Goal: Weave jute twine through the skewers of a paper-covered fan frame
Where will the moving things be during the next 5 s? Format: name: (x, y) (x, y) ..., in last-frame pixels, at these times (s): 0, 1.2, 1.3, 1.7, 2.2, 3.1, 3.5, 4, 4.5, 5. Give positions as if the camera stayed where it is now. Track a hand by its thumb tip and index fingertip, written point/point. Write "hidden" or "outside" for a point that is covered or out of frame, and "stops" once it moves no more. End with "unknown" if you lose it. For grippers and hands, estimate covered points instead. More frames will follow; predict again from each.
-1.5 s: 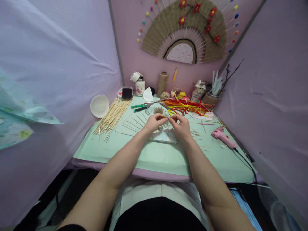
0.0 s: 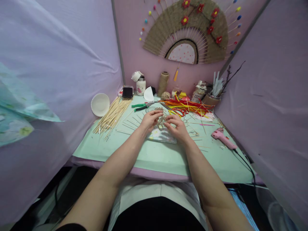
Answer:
left hand: (164, 114)/(163, 112) (164, 116)/(166, 118) (166, 116)/(165, 118) (164, 116)/(164, 117) (165, 116)/(165, 117) (164, 117)/(163, 120) (165, 118)/(167, 119) (164, 110)/(160, 116) (166, 113)/(165, 116) (167, 120)/(167, 122)
right hand: (165, 123)/(166, 126) (169, 118)/(169, 121) (169, 118)/(169, 120) (165, 121)/(164, 123) (166, 121)/(164, 117) (168, 118)/(168, 119) (170, 116)/(170, 117) (162, 125)/(162, 126) (170, 116)/(169, 118) (170, 117)/(170, 120)

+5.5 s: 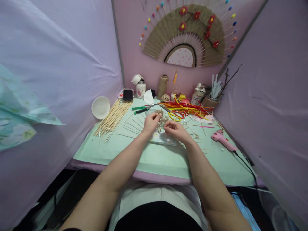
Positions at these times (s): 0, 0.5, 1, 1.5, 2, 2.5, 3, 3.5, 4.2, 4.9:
long jute twine strand: (162, 124) (166, 122) (167, 123) (167, 123) (164, 123) (166, 121) (164, 117) (175, 118) (171, 102) (174, 92)
left hand: (161, 114)/(161, 118) (163, 115)/(164, 116) (165, 121)/(167, 116) (168, 121)/(167, 121) (164, 118)/(165, 115) (162, 114)/(161, 111) (166, 105)/(164, 103) (178, 116)/(178, 110) (160, 98)/(157, 100) (112, 87)/(110, 86)
right hand: (163, 128)/(164, 129) (182, 117)/(181, 113) (170, 118)/(170, 122) (170, 118)/(170, 122) (168, 120)/(167, 121) (175, 116)/(173, 118) (193, 120)/(194, 116) (181, 111)/(182, 117) (269, 84)/(273, 86) outside

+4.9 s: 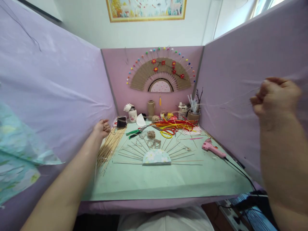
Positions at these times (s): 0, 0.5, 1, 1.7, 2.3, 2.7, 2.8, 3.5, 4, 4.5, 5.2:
long jute twine strand: (156, 117) (161, 121) (187, 157) (149, 149) (132, 145) (134, 146) (135, 147) (139, 148) (138, 154) (142, 155) (136, 157)
left hand: (107, 121)/(106, 120) (111, 131)/(106, 131) (120, 143)/(122, 134) (149, 120)/(147, 125) (123, 112)/(123, 117) (130, 115)/(129, 120) (133, 118)/(133, 122) (180, 150)/(172, 157) outside (157, 169)/(156, 184) (167, 166)/(167, 180)

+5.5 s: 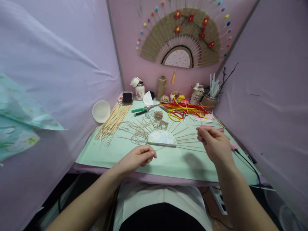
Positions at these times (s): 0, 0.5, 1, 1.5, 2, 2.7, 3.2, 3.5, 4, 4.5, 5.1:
long jute twine strand: (140, 135) (140, 132) (141, 131) (142, 131) (142, 133) (143, 133) (141, 128) (141, 128) (144, 133) (141, 133) (142, 128)
left hand: (157, 151)/(155, 158) (140, 128)/(142, 133) (141, 124)/(143, 128) (158, 129)/(160, 129) (162, 131)/(163, 131) (167, 137)/(167, 140) (166, 127)/(166, 128) (170, 125)/(167, 127) (157, 107)/(155, 108) (147, 113)/(146, 115) (169, 132)/(167, 134)
right hand: (198, 129)/(196, 131) (184, 137)/(182, 134) (159, 128)/(160, 131) (161, 131)/(163, 134) (160, 131)/(165, 136) (169, 123)/(171, 125) (165, 125)/(168, 128) (167, 122)/(167, 125) (154, 135)/(153, 133) (164, 135)/(163, 138) (165, 133)/(163, 131)

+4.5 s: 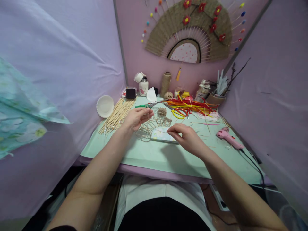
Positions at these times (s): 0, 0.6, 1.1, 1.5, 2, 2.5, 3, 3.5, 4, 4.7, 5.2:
long jute twine strand: (145, 129) (146, 124) (146, 123) (146, 124) (146, 123) (146, 123) (145, 130) (146, 129) (150, 125) (140, 125) (144, 124)
red and yellow handled scissors: (176, 111) (176, 111) (176, 111) (176, 111) (176, 111) (176, 111) (176, 111) (176, 111) (176, 111) (176, 107) (194, 108)
left hand: (152, 109)/(150, 111) (174, 129)/(171, 131) (171, 128)/(168, 131) (173, 131)/(171, 133) (164, 124)/(162, 127) (168, 130)/(166, 132) (175, 152)/(172, 152) (174, 138)/(172, 140) (166, 129)/(161, 133) (145, 124)/(142, 127) (152, 123)/(150, 126)
right hand: (169, 132)/(167, 135) (169, 130)/(168, 127) (174, 126)/(174, 121) (170, 126)/(171, 129) (182, 122)/(182, 124) (166, 131)/(165, 130) (175, 146)/(176, 149) (174, 133)/(173, 134) (173, 116)/(170, 120) (178, 109)/(179, 106) (191, 110)/(197, 106)

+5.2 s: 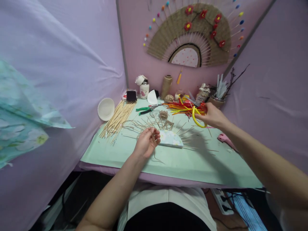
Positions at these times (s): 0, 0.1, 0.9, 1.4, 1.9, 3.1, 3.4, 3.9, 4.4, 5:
long jute twine strand: (148, 128) (148, 128) (152, 133) (152, 133) (152, 133) (151, 125) (151, 129) (151, 125) (151, 129) (159, 130)
red and yellow handled scissors: (197, 112) (200, 120) (197, 159) (195, 158) (205, 150) (182, 142) (190, 135) (192, 133) (200, 131) (218, 119)
left hand: (157, 127)/(154, 130) (160, 127)/(157, 130) (177, 139)/(173, 143) (176, 139)/(173, 145) (171, 137)/(169, 141) (158, 125)/(157, 126) (167, 133)/(165, 134) (161, 126)/(158, 128) (157, 127)/(155, 128) (161, 122)/(158, 124)
right hand: (194, 114)/(200, 110) (197, 120)/(199, 122) (197, 159)/(192, 171) (195, 156)/(189, 168) (200, 149)/(197, 158) (170, 148)/(177, 147) (179, 142)/(186, 139) (183, 141)/(188, 138) (189, 139)/(195, 136) (201, 132)/(208, 131)

